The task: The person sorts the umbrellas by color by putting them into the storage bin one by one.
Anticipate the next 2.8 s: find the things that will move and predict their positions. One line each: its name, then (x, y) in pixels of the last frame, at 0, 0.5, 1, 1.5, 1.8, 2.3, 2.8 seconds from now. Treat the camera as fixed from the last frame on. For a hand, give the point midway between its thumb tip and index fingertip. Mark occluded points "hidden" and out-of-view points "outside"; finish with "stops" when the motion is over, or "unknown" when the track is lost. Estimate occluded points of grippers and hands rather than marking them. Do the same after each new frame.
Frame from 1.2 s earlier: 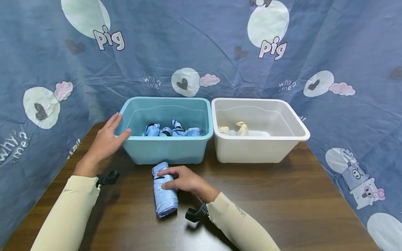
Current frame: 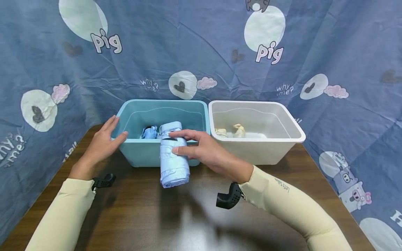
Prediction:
light blue folded umbrella: (173, 155) (179, 120) (182, 120) (184, 123) (179, 132) stops
right hand: (166, 143) (173, 110) (177, 111) (178, 114) (177, 113) (175, 114) (175, 111)

